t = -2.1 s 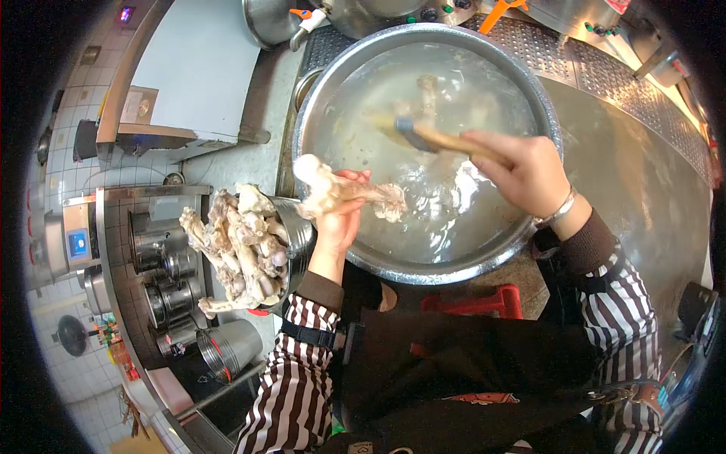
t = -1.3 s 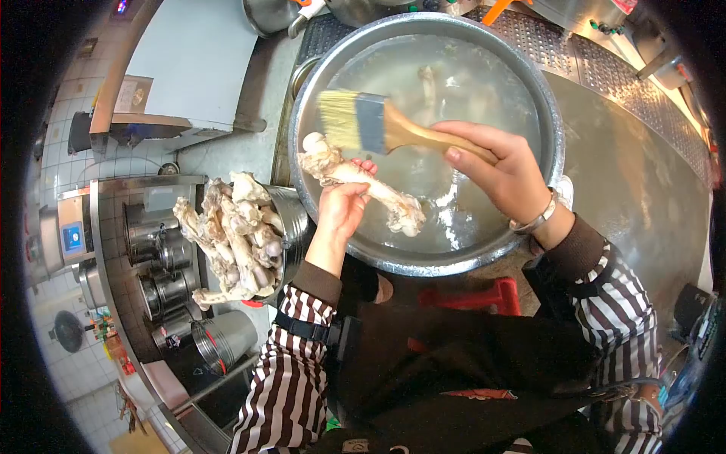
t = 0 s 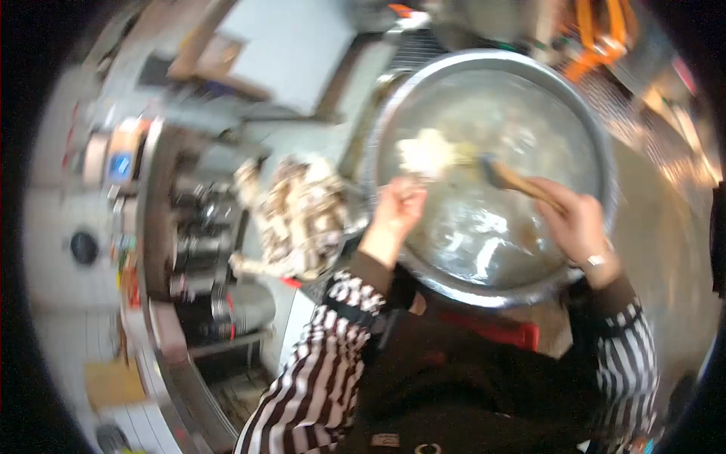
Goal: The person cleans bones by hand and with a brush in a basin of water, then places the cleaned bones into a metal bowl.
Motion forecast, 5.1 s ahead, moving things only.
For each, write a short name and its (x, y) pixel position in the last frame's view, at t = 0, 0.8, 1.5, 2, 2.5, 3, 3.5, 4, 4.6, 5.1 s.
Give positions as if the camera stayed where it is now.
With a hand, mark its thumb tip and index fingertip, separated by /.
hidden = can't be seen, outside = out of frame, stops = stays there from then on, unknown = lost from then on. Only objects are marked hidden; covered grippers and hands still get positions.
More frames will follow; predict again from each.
wooden-handled brush: (507, 178) (505, 199) (487, 208) (489, 212) (491, 215) (551, 190) (566, 200) (551, 205) (558, 196) (523, 192)
slender pale bone: (420, 165) (219, 267) (252, 268) (256, 262) (256, 264) hidden hidden hidden hidden hidden
left hand: (395, 177)/(402, 178) (230, 239)/(225, 240) (262, 240)/(262, 233) (259, 251)/(262, 254) (267, 260)/(264, 254) (400, 161)/(404, 155) (501, 180)/(488, 168) (487, 225)/(476, 214) (497, 219)/(500, 222) (499, 243)/(486, 232)
right hand: (541, 204)/(535, 180) (531, 212)/(529, 198) (513, 218)/(508, 204) (517, 221)/(512, 205) (520, 226)/(515, 210) (568, 204)/(569, 193) (585, 219)/(585, 209) (571, 220)/(570, 209) (575, 209)/(574, 203) (543, 209)/(541, 198)

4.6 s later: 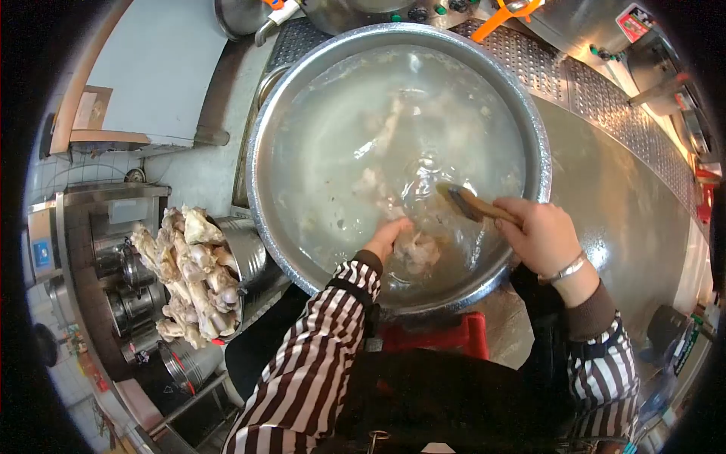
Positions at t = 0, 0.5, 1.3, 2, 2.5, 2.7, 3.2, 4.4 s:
wooden-handled brush: (476, 205) (426, 211) (396, 205) (363, 286) (398, 230) (380, 269) (423, 223) (357, 276)
long thick knobbed bone: (397, 221) (392, 244) (319, 240) (262, 223) (302, 233) (299, 232) (315, 228) (296, 240)
left hand: (409, 219)/(414, 221) (414, 256)/(397, 243) (345, 260)/(331, 239) (296, 219)/(282, 211) (304, 216)/(277, 203) (290, 214)/(270, 199) (307, 212)/(290, 204) (266, 235)/(272, 230)
right hand: (504, 219)/(501, 210) (458, 228)/(453, 211) (456, 244)/(444, 211) (413, 292)/(399, 272) (436, 249)/(432, 225) (419, 277)/(408, 255) (434, 238)/(425, 228) (401, 295)/(397, 274)

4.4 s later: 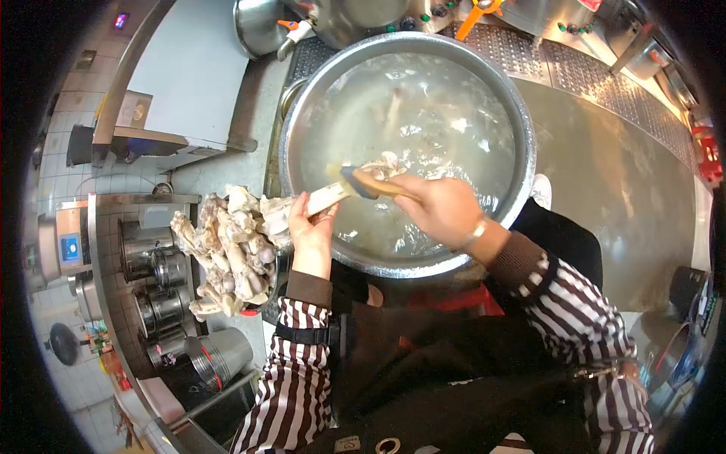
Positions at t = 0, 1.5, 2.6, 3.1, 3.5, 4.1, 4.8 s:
wooden-handled brush: (374, 185) (423, 171) (412, 168) (415, 190) (417, 196) (437, 163) (418, 170)
long thick knobbed bone: (327, 197) (370, 180) (360, 184) (364, 198) (365, 200) (355, 200) (341, 203)
left hand: (302, 193)/(307, 191) (360, 172)/(357, 171) (350, 181)/(343, 171) (352, 176)/(344, 180) (352, 176)/(349, 181) (329, 184)/(337, 196) (322, 176)/(332, 176)
right hand: (407, 196)/(404, 185) (420, 170)/(432, 173) (427, 175)/(428, 174) (428, 190)/(427, 192) (424, 198)/(429, 196) (441, 168)/(452, 167) (478, 191)/(466, 167)

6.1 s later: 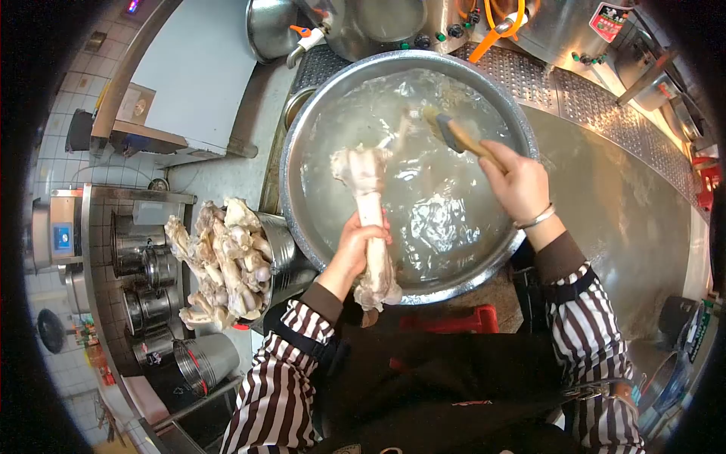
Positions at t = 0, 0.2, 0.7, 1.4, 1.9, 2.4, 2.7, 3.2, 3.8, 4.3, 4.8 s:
wooden-handled brush: (463, 138) (445, 133) (447, 136) (457, 129) (458, 135) (434, 171) (425, 178) (432, 173) (498, 139) (497, 141) (489, 147)
long thick knobbed bone: (370, 221) (363, 220) (348, 219) (360, 218) (288, 214) (191, 293) (211, 291) (202, 282) stops
left hand: (383, 231)/(377, 210) (382, 220)/(374, 204) (344, 204)/(349, 190) (364, 246)/(372, 212) (300, 206)/(287, 184) (166, 276)/(170, 273) (202, 274)/(200, 276) (217, 251)/(208, 244) (416, 217)/(398, 207) (442, 200)/(434, 196) (428, 221)/(430, 220)
right hand: (480, 162)/(482, 147) (483, 159)/(478, 142) (481, 159)/(477, 140) (496, 153)/(489, 134) (500, 143)/(497, 131) (464, 176)/(463, 167) (453, 183)/(452, 175) (462, 180)/(461, 169) (519, 154)/(521, 144) (520, 156)/(521, 145) (512, 161)/(512, 150)

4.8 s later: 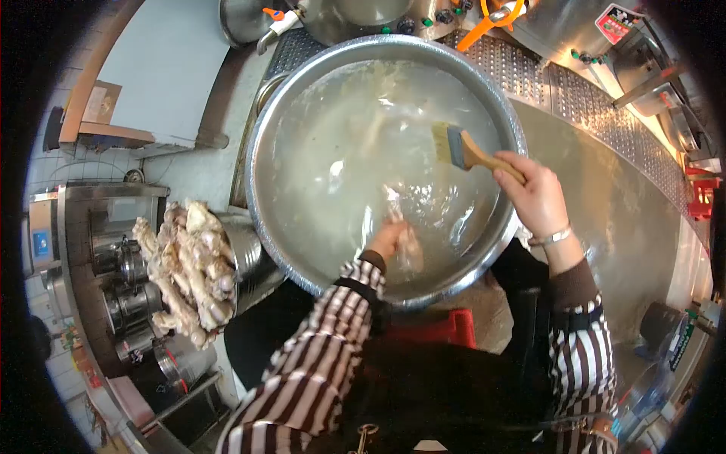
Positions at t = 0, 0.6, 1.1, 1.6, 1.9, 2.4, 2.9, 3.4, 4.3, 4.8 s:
wooden-handled brush: (474, 153) (425, 191) (445, 162) (457, 123) (393, 190) (408, 185) (407, 200) (378, 243) (449, 144) (425, 176)
long bone with loose gristle: (400, 229) (356, 259) (340, 221) (341, 213) (337, 216) (324, 227) (306, 206) (286, 216) (316, 209) (299, 211)
left hand: (403, 222)/(405, 220) (349, 282)/(367, 258) (349, 270)/(336, 236) (351, 259)/(341, 247) (351, 253)/(336, 243) (333, 229)/(342, 222) (314, 222)/(324, 206) (299, 216)/(301, 211) (322, 241)/(314, 215) (305, 227)/(289, 218)
right hand: (501, 173)/(501, 158) (451, 217)/(447, 196) (467, 177)/(471, 164) (503, 180)/(508, 148) (448, 228)/(438, 200) (452, 211)/(448, 186) (442, 220)/(437, 199) (433, 262)/(421, 237) (479, 182)/(483, 159) (473, 198)/(466, 174)

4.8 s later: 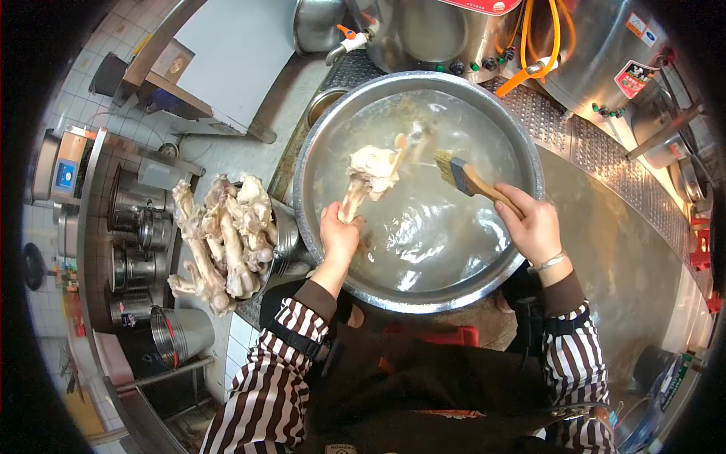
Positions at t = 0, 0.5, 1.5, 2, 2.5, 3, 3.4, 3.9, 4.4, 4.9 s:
wooden-handled brush: (472, 180) (453, 164) (463, 150) (458, 164) (461, 181) (452, 187) (465, 180) (454, 188) stops
long bone with loose gristle: (354, 202) (389, 217) (408, 234) (413, 255) (232, 221) (200, 238) (201, 236) (206, 250) (206, 238) (213, 241)
left hand: (356, 216)/(344, 206) (389, 234)/(381, 221) (401, 257)/(404, 243) (426, 284)/(420, 279) (241, 213)/(237, 209) (220, 251)/(205, 241) (214, 241)/(199, 236) (224, 271)/(202, 263) (246, 244)/(209, 231) (218, 227)/(216, 226)
right hand: (504, 200)/(501, 183) (474, 187)/(465, 185) (473, 202)/(472, 188) (475, 201)/(474, 194) (476, 200)/(476, 201) (469, 205)/(469, 204) (483, 199)/(482, 198) (472, 208)/(474, 204) stops

